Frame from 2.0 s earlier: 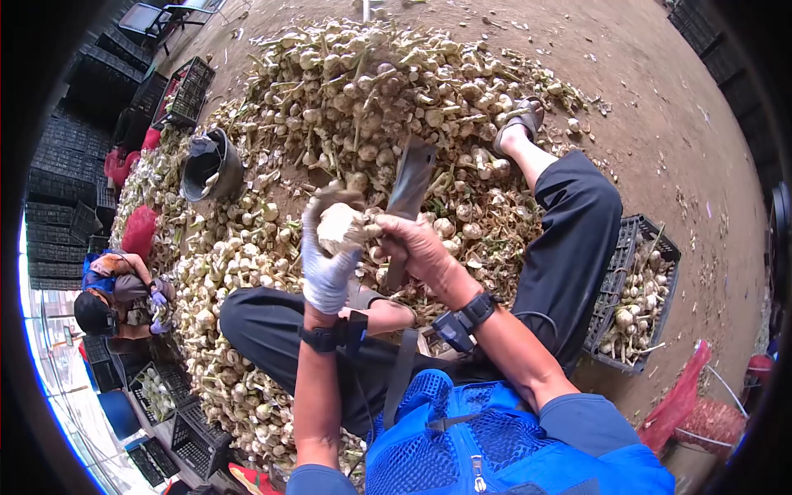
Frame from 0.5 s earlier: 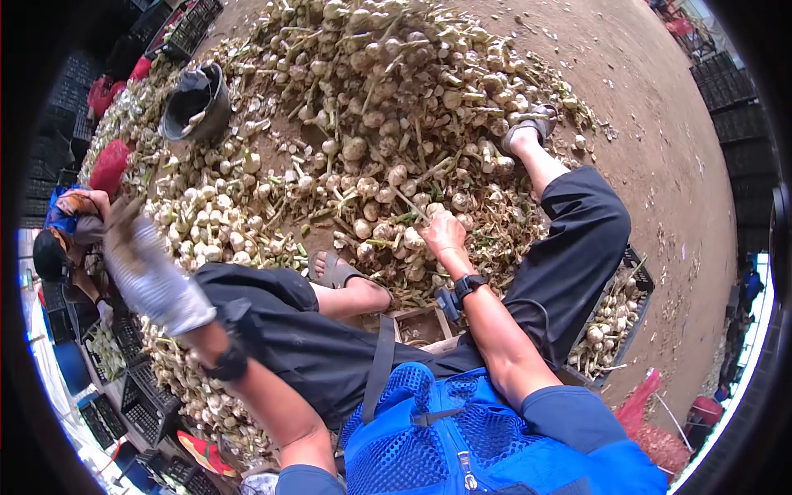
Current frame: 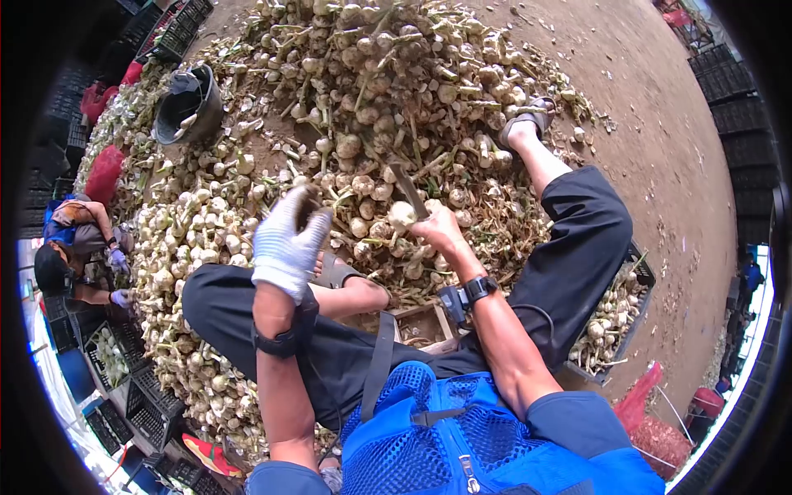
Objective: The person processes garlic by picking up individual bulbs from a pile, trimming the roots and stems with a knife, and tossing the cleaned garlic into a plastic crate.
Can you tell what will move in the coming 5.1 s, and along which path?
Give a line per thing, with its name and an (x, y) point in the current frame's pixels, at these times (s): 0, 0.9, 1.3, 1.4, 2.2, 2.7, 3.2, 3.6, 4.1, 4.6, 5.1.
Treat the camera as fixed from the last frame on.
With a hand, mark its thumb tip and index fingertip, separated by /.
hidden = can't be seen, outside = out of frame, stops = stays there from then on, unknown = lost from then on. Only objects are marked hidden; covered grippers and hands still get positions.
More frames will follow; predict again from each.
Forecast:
broad-bladed knife: (410, 193) (350, 226) (346, 230) (347, 233) (447, 161) (449, 152) (363, 220) (420, 220) (411, 205) (430, 163) (406, 163)
garlic bulb: (402, 215) (339, 197) (338, 198) (341, 199) (376, 193) (308, 190) (267, 180) hidden hidden hidden hidden
garlic bulb: hidden hidden hidden hidden hidden hidden hidden (434, 209) (432, 207) (401, 175) (326, 174)
left hand: (326, 213)/(312, 193) (357, 226)/(342, 190) (366, 232)/(355, 200) (370, 233)/(358, 200) (406, 213)/(373, 170) (323, 213)/(325, 166) (255, 207)/(283, 163) (163, 228)/(185, 182) (194, 214)/(217, 176) (305, 190)/(314, 173) (330, 191)/(345, 161)
right hand: (406, 224)/(415, 223) (375, 231)/(393, 212) (374, 231)/(387, 217) (375, 229)/(389, 216) (427, 185)/(425, 192) (404, 185)/(398, 196) (365, 237)/(370, 238) (433, 214)/(445, 214) (428, 228)/(436, 218) (419, 202)/(423, 199) (384, 201)/(394, 196)

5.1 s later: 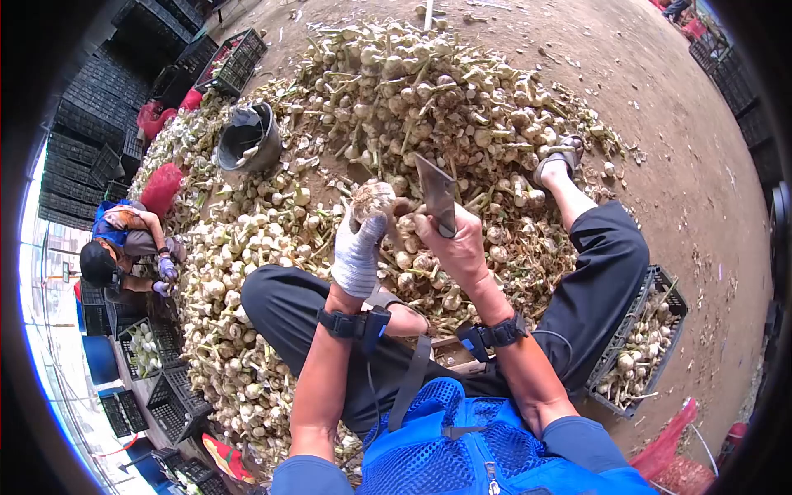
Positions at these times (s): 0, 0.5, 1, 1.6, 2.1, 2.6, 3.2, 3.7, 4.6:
broad-bladed knife: (437, 196) (383, 246) (416, 245) (436, 204) (433, 200) (468, 244) (471, 259) (449, 197) (404, 243)
garlic bulb: (372, 200) (378, 217) (406, 222) (386, 212) (364, 210) (185, 230) hidden hidden hidden
garlic bulb: hidden hidden hidden hidden hidden hidden hidden (430, 215) (401, 219)
left hand: (375, 212)/(389, 193) (398, 238)/(380, 207) (429, 244)/(403, 211) (398, 227)/(398, 200) (354, 220)/(376, 204) (190, 244)/(213, 197) (292, 208)/(316, 183) (405, 226)/(388, 204) (421, 245)/(413, 222)
right hand: (419, 226)/(427, 222) (408, 248)/(417, 231) (418, 235)/(436, 231) (418, 234)/(409, 241) (424, 224)/(429, 225) (482, 251)/(492, 255) (481, 279)/(490, 276) (428, 233)/(439, 213) (425, 240)/(433, 229)

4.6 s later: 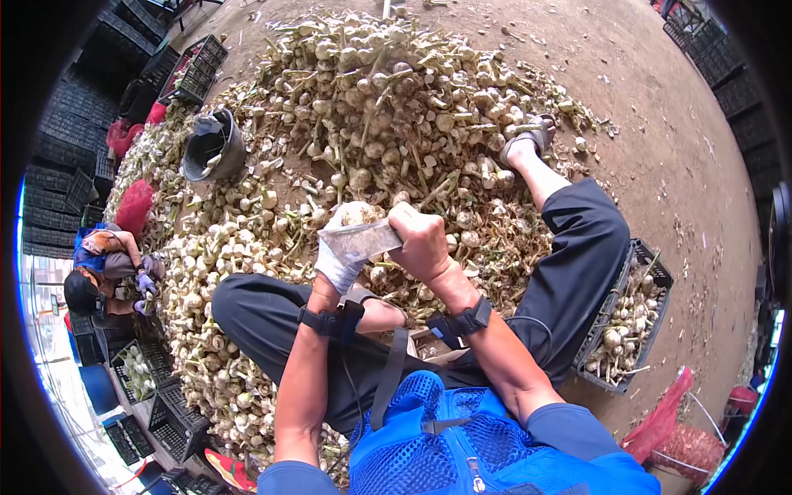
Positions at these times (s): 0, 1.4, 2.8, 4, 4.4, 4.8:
broad-bladed knife: (363, 240) (395, 208) (351, 206) (329, 247) (335, 246) (387, 192)
garlic bulb: (356, 215) (291, 218) hidden hidden hidden hidden
garlic bulb: hidden hidden hidden (330, 219) (334, 221) (348, 232)
left hand: (379, 241)/(369, 218) (288, 227)/(311, 205) (195, 255)/(206, 228) (349, 249)/(339, 223) (352, 244)/(336, 220) (369, 240)/(362, 223)
right hand: (384, 235)/(391, 222) (382, 219)/(391, 223) (364, 217)/(368, 206) (362, 244)/(370, 225) (358, 242)/(369, 229) (407, 206)/(414, 206)

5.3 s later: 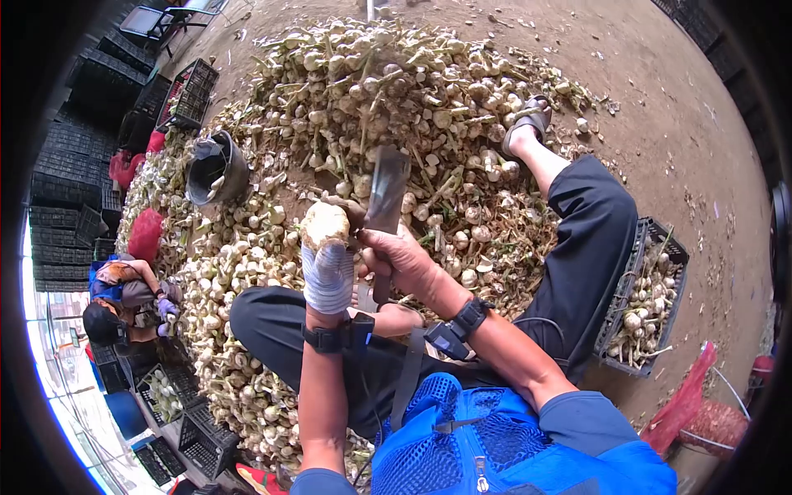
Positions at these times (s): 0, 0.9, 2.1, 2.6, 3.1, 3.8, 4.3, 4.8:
broad-bladed knife: (386, 198) (402, 242) (380, 180) (395, 219) (348, 253) (399, 191) (403, 174) (374, 219)
garlic bulb: (325, 225) (212, 246) hidden hidden hidden hidden hidden hidden
garlic bulb: hidden hidden (359, 219) (336, 224) (336, 232) (339, 221) (263, 238) (291, 234)
left hand: (329, 238)/(340, 207) (208, 269)/(219, 230) (330, 261)/(290, 221) (362, 238)/(333, 205) (365, 253)/(350, 230) (358, 230)/(340, 206) (276, 244)/(274, 215) (284, 241)/(305, 221)
right hand: (366, 230)/(361, 241) (399, 258)/(404, 255) (363, 200)/(369, 212) (379, 224)/(393, 221) (361, 248)/(376, 236) (386, 216)/(386, 224) (377, 211)/(378, 224) (366, 224)/(372, 228)

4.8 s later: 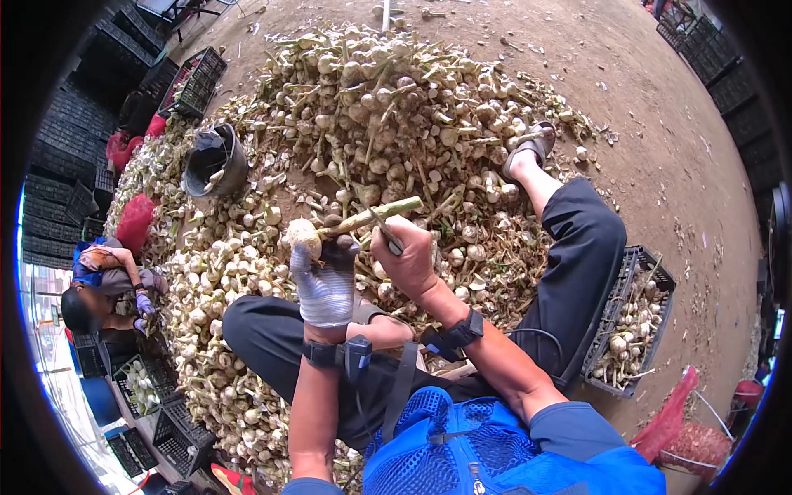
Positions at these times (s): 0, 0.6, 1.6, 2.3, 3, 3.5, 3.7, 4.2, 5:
broad-bladed knife: (385, 230) (412, 208) (387, 197) (346, 270) (373, 256) (418, 202) (393, 213) (397, 205) (388, 238)
garlic bulb: hidden hidden (349, 217) (342, 242) (358, 237) (367, 238) (335, 233) (286, 241) hidden
left hand: (296, 244)/(318, 226) (193, 282)/(207, 246) (337, 250)/(313, 231) (366, 263)/(340, 226) (390, 256)/(371, 232) (394, 250)/(369, 220) (332, 249)/(349, 216) (272, 257)/(294, 226) (151, 308)/(160, 274)
right hand: (377, 235)/(382, 239) (429, 225)/(430, 221) (364, 231)/(371, 229) (377, 257)/(386, 245) (379, 241)/(397, 236) (405, 230)/(405, 235) (374, 242)/(367, 252) (375, 231)/(378, 236) (387, 248)/(399, 252)

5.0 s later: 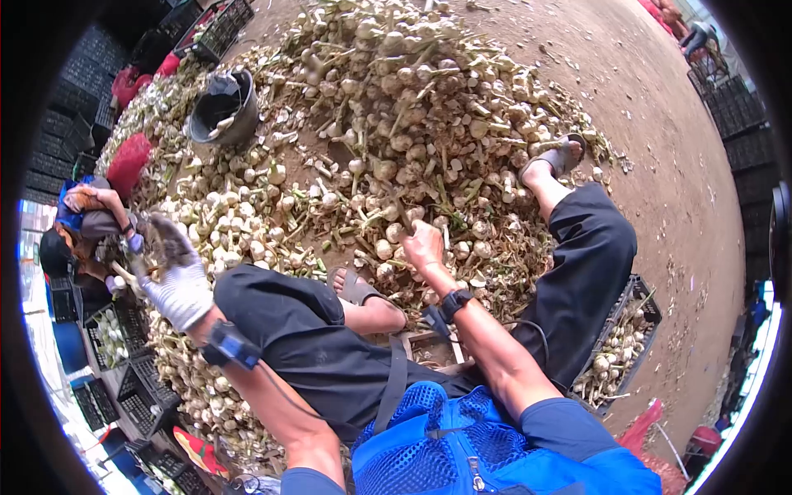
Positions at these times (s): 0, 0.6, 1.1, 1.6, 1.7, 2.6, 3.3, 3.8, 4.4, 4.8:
broad-bladed knife: (403, 219) (370, 201) (377, 179) (393, 212) (445, 181) (354, 241) (423, 209) (425, 187) (442, 175) (393, 206)
garlic bulb: hidden hidden (325, 171) (334, 189) (333, 178) (350, 210) (415, 255) (395, 205) (323, 211) (349, 217)
left hand: (135, 259)/(149, 220) (171, 238)/(186, 207) (258, 214)/(258, 196) (299, 196)/(343, 180) (292, 186)/(344, 172) (373, 240)/(348, 191) (434, 272)/(430, 252) (433, 232)/(410, 182) (342, 205)/(322, 190) (373, 220)/(371, 219)
right hand: (401, 229)/(411, 235) (370, 224)/(380, 225) (346, 221)/(355, 220) (370, 240)/(373, 227) (401, 214)/(402, 209) (387, 237)/(401, 227) (425, 203)/(430, 207) (402, 218)/(398, 226) (418, 208)/(419, 213) (404, 218)/(413, 217)

